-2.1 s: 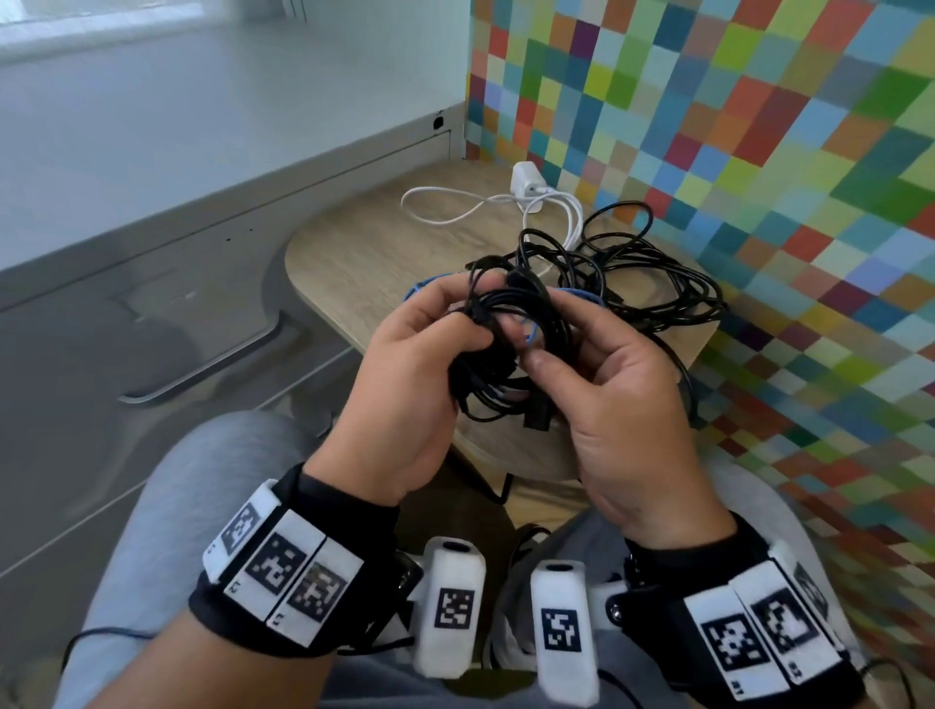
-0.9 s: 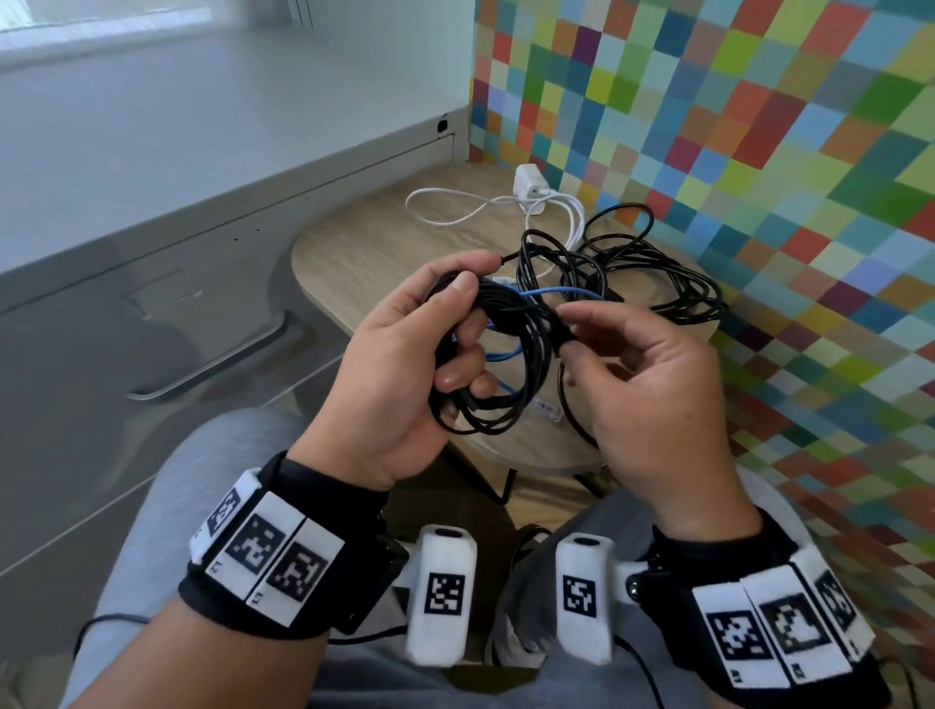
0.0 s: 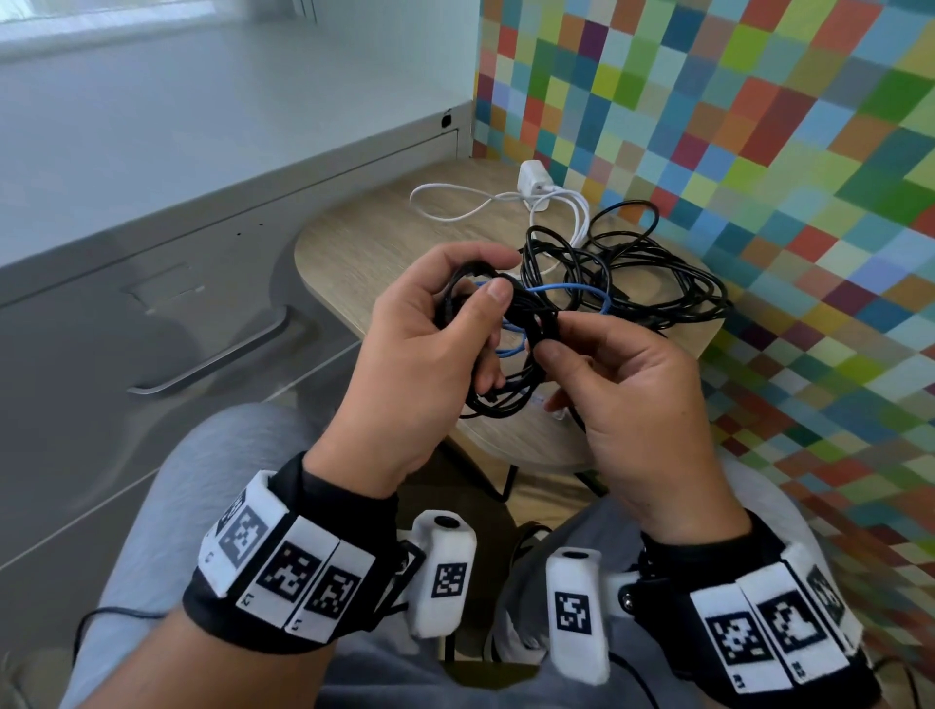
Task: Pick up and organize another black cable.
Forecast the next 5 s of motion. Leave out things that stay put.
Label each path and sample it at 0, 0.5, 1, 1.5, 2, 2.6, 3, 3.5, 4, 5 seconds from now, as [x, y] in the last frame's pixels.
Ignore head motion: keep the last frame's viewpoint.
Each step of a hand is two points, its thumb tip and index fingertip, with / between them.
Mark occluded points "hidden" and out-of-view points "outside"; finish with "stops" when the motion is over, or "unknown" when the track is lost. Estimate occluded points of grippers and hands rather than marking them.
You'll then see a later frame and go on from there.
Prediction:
coiled black cable with inline switch: [501, 339] [507, 346] [509, 347] [507, 342] [515, 357] [518, 377] [545, 353] [510, 346] [512, 354] [522, 369]
left hand: [499, 286]/[516, 265] [504, 292]/[519, 271] [503, 288]/[519, 272] [500, 289]/[521, 274] [515, 295]/[543, 290] [515, 307]/[530, 279] [515, 335]/[540, 295] [491, 300]/[506, 296] [506, 309]/[518, 303] [509, 318]/[519, 316]
right hand: [540, 349]/[544, 320] [551, 348]/[546, 305] [553, 343]/[555, 313] [517, 365]/[543, 309] [524, 356]/[554, 321] [527, 386]/[523, 316] [587, 351]/[579, 270] [599, 318]/[592, 291] [576, 324]/[579, 277] [620, 316]/[635, 297]

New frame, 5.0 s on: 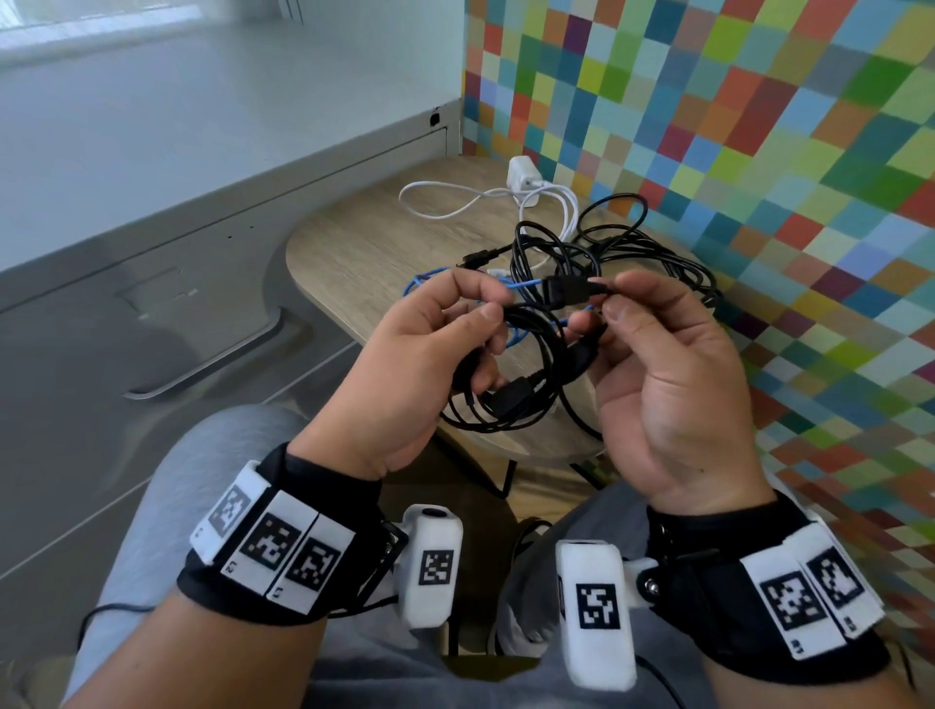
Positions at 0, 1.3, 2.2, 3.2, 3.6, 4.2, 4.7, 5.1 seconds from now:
coiled black cable with inline switch: [511, 363] [543, 376] [526, 351] [513, 344] [511, 353] [508, 361] [508, 354] [512, 368]
left hand: [496, 312]/[507, 310] [537, 351]/[562, 315] [503, 327]/[514, 300] [492, 316]/[497, 288] [490, 325]/[507, 300] [482, 287]/[528, 301] [486, 304]/[529, 284] [500, 316]/[538, 293]
right hand: [606, 307]/[620, 288] [556, 338]/[555, 313] [556, 332]/[565, 289] [551, 342]/[558, 286] [561, 323]/[552, 287] [637, 285]/[602, 287] [552, 332]/[543, 281] [569, 327]/[542, 268]

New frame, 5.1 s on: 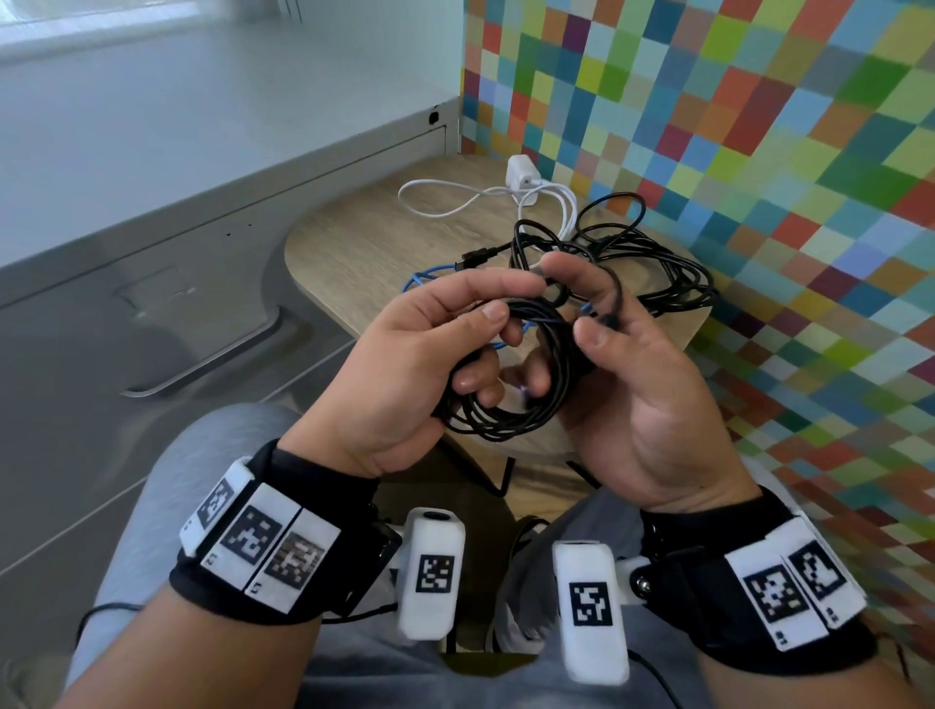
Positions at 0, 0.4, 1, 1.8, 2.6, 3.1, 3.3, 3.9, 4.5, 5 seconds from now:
coiled black cable with inline switch: [511, 365] [497, 340] [500, 346] [492, 343] [504, 379] [507, 379] [504, 375] [520, 388] [528, 384] [534, 372]
left hand: [499, 314]/[538, 291] [474, 292]/[509, 258] [508, 324]/[520, 276] [487, 297]/[508, 282] [500, 325]/[522, 323] [495, 307]/[530, 326] [479, 298]/[526, 314] [516, 344]/[528, 328] [508, 368]/[553, 334] [508, 342]/[544, 311]
right hand: [569, 324]/[542, 266] [582, 312]/[592, 297] [569, 332]/[579, 278] [570, 330]/[572, 295] [619, 309]/[610, 290] [613, 303]/[603, 268] [615, 303]/[597, 271] [562, 329]/[577, 293] [567, 324]/[584, 296] [579, 324]/[595, 279]

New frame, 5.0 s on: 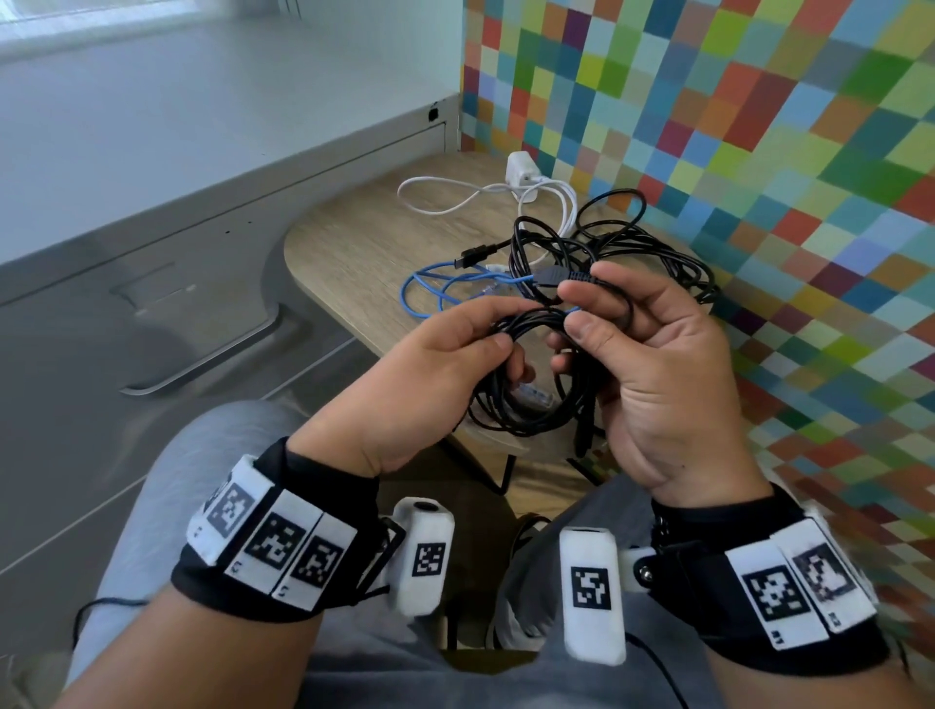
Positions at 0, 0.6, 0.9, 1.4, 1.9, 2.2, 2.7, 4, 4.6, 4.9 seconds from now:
coiled black cable with inline switch: [533, 368] [507, 360] [512, 371] [529, 384] [539, 374] [529, 366] [520, 341] [515, 357] [515, 357] [517, 339]
left hand: [508, 339]/[543, 308] [480, 332]/[523, 298] [487, 336]/[532, 306] [513, 347]/[559, 314] [520, 339]/[547, 295] [507, 340]/[544, 319] [491, 319]/[502, 277] [477, 306]/[508, 304] [459, 309]/[482, 287] [439, 293]/[458, 270]
right hand: [579, 321]/[595, 275] [564, 321]/[559, 308] [550, 339]/[563, 310] [536, 359]/[513, 312] [542, 339]/[551, 323] [558, 349]/[551, 311] [582, 312]/[557, 296] [562, 330]/[539, 291] [552, 349]/[540, 291] [566, 326]/[544, 280]

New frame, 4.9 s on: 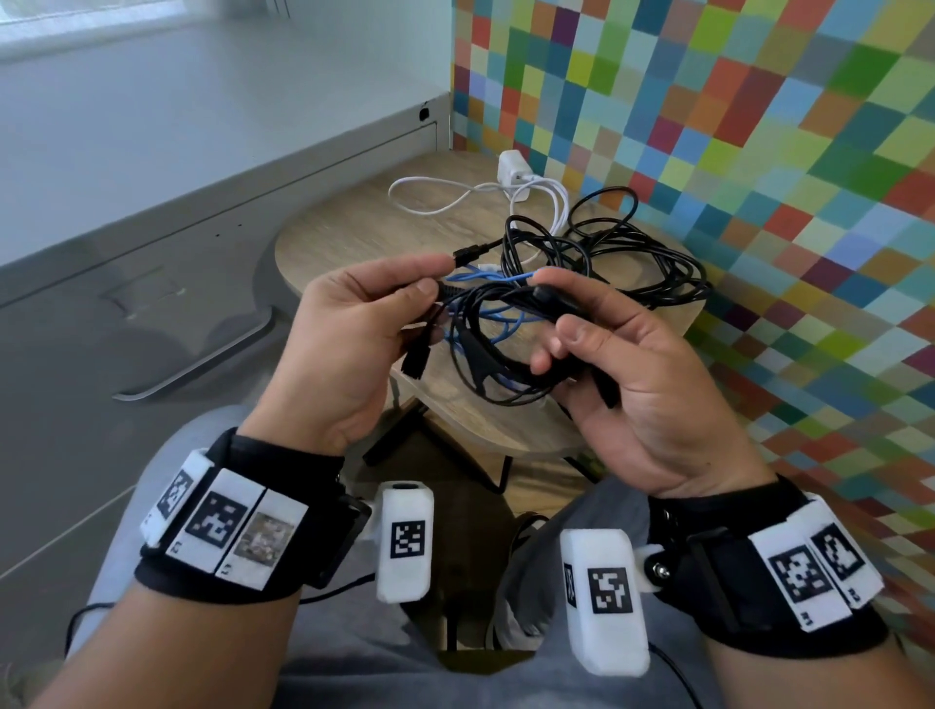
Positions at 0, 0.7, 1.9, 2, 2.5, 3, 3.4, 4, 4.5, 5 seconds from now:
coiled black cable with inline switch: [508, 339] [530, 339] [518, 349] [509, 342] [511, 342] [494, 340] [491, 338] [508, 342] [488, 330] [485, 330]
left hand: [430, 294]/[448, 271] [467, 336]/[478, 287] [509, 333]/[476, 338] [501, 317]/[469, 322] [496, 309]/[476, 311] [479, 309]/[460, 305] [477, 314]/[462, 303] [499, 312]/[483, 317] [454, 300]/[455, 288] [470, 318]/[471, 303]
right hand: [557, 325]/[534, 279] [570, 312]/[557, 268] [551, 321]/[533, 277] [548, 323]/[530, 277] [546, 328]/[532, 277] [531, 330]/[527, 281] [531, 325]/[528, 278] [548, 321]/[545, 280] [525, 342]/[537, 283] [532, 343]/[539, 286]

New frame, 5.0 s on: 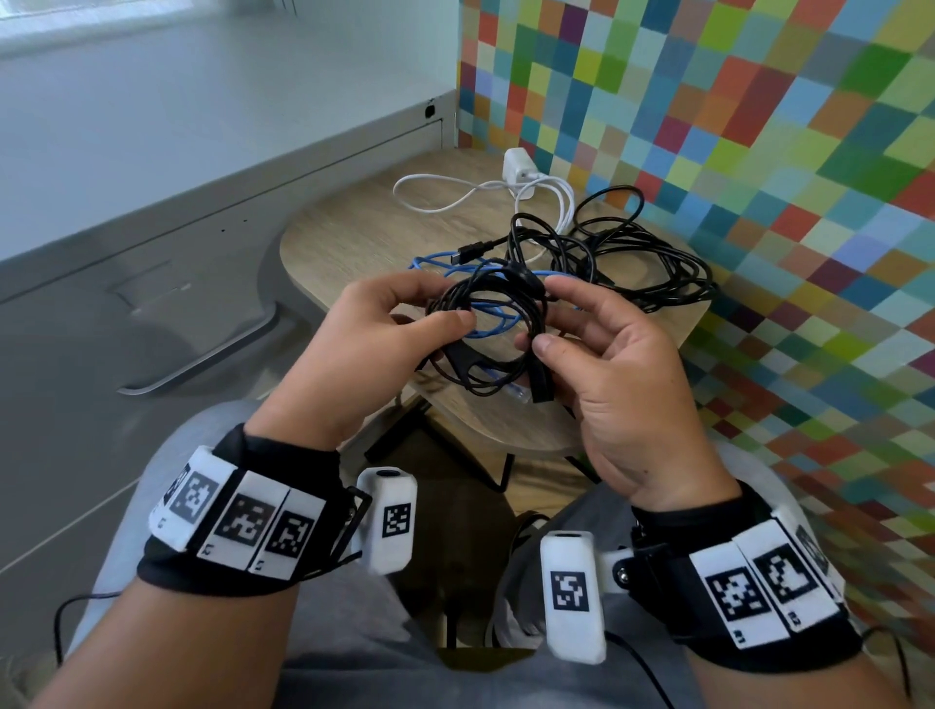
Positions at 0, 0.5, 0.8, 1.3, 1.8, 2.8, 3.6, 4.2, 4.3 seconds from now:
coiled black cable with inline switch: [489, 327] [489, 329] [483, 329] [506, 352] [533, 309] [484, 338] [500, 345] [507, 354] [507, 355]
left hand: [475, 315]/[476, 300] [471, 304]/[483, 300] [461, 288]/[476, 268] [388, 271]/[418, 254] [434, 276]/[459, 269] [467, 285]/[491, 310] [493, 298]/[508, 314] [509, 324]/[507, 326] [514, 342]/[513, 327]
right hand: [536, 342]/[544, 284] [533, 343]/[541, 285] [523, 352]/[531, 284] [550, 362]/[537, 284] [574, 327]/[556, 268] [532, 335]/[516, 317] [580, 299]/[518, 300] [544, 333]/[530, 303] [544, 333]/[534, 298]

